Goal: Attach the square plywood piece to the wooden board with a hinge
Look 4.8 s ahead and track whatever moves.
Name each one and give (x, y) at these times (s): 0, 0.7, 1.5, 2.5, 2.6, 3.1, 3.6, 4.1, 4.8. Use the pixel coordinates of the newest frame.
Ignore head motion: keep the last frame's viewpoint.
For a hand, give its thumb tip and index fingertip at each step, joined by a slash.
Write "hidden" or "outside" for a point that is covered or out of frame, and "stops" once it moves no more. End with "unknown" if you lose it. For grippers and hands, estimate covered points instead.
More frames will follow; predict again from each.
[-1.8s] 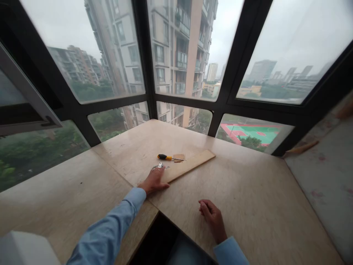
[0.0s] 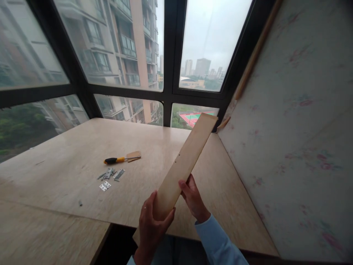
long wooden board: (179, 174) (206, 186) (203, 184) (200, 188) (201, 188) (203, 191) (202, 192) (203, 193) (194, 176)
left hand: (170, 207)/(154, 192) (179, 198)/(178, 196) (189, 171)/(190, 170) (197, 184)/(193, 176) (197, 185)/(194, 176) (199, 188)/(195, 177) (199, 188)/(195, 178) (200, 193)/(196, 182) (194, 191)/(196, 189)
right hand: (181, 180)/(180, 174) (208, 178)/(204, 174) (204, 175)/(201, 175) (200, 175)/(198, 176) (201, 176)/(199, 177) (203, 180)/(202, 180) (204, 184)/(202, 183) (209, 186)/(205, 185) (209, 181)/(207, 179)

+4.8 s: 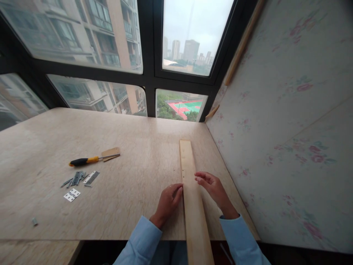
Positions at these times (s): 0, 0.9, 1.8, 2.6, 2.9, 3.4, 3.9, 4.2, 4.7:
small gray screw: (34, 222) (34, 222) (34, 222) (34, 222) (34, 222) (34, 222) (34, 222) (40, 215) (50, 204)
left hand: (181, 189)/(183, 186) (115, 164)/(118, 161) (95, 178)/(94, 166) (74, 198)/(60, 185) (69, 208)/(62, 194) (71, 202)/(75, 189) (57, 202)/(53, 195) (18, 221)/(4, 220) (34, 211)/(39, 202)
right hand: (197, 178)/(195, 174) (183, 173)/(183, 172) stops

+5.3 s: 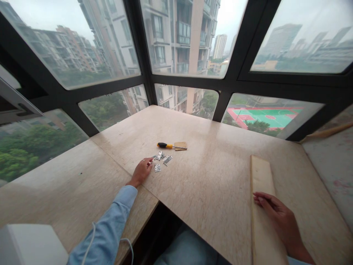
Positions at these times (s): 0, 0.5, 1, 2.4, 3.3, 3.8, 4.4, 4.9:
small metal hinge: (158, 168) (158, 168) (157, 168) (158, 170) (210, 182) (250, 191) (257, 193) (259, 193)
left hand: (151, 165)/(153, 160) (149, 165)/(150, 159) (156, 172)/(157, 162) (158, 169)/(156, 170) (205, 180)/(202, 177) (247, 189)/(245, 186) (254, 191)/(254, 188) (256, 193)/(255, 192)
right hand: (259, 197)/(256, 195) (259, 197)/(256, 195) (259, 198)/(256, 195) (259, 197)/(256, 195) (270, 194)/(268, 192) (286, 196)/(284, 193) (285, 195)/(283, 192) (284, 194)/(282, 192)

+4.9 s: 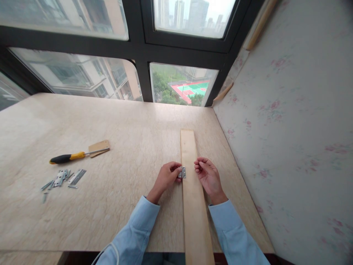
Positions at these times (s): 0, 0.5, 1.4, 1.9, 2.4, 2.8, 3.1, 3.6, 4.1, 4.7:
left hand: (183, 169)/(184, 168) (182, 166)/(181, 163) (178, 174)/(181, 177) (177, 175)/(182, 173) (179, 173)/(179, 165) (179, 172)/(177, 165) (180, 172)/(176, 165) (178, 169)/(177, 166) (182, 171)/(179, 166) (183, 169)/(180, 164)
right hand: (199, 163)/(199, 160) (199, 163)/(199, 160) (199, 163)/(199, 160) (196, 165)/(194, 162) (185, 174)/(180, 167) (184, 174)/(181, 167) (183, 173)/(181, 169) (183, 174)/(182, 168) (188, 171)/(186, 166) (184, 175)/(183, 165)

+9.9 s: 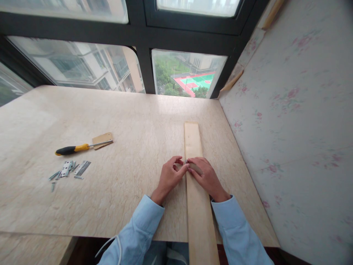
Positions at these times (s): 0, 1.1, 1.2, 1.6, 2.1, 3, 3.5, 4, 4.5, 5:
small metal hinge: (186, 164) (186, 165) (186, 165) (185, 164) (186, 167) stops
left hand: (187, 165)/(183, 159) (185, 167)/(184, 159) (185, 167)/(183, 157) (187, 165)/(182, 158) (186, 168)/(184, 166) (189, 172)/(188, 172) (189, 173)/(187, 171) (186, 172)/(186, 172) (186, 170)/(186, 173) (186, 168)/(187, 170)

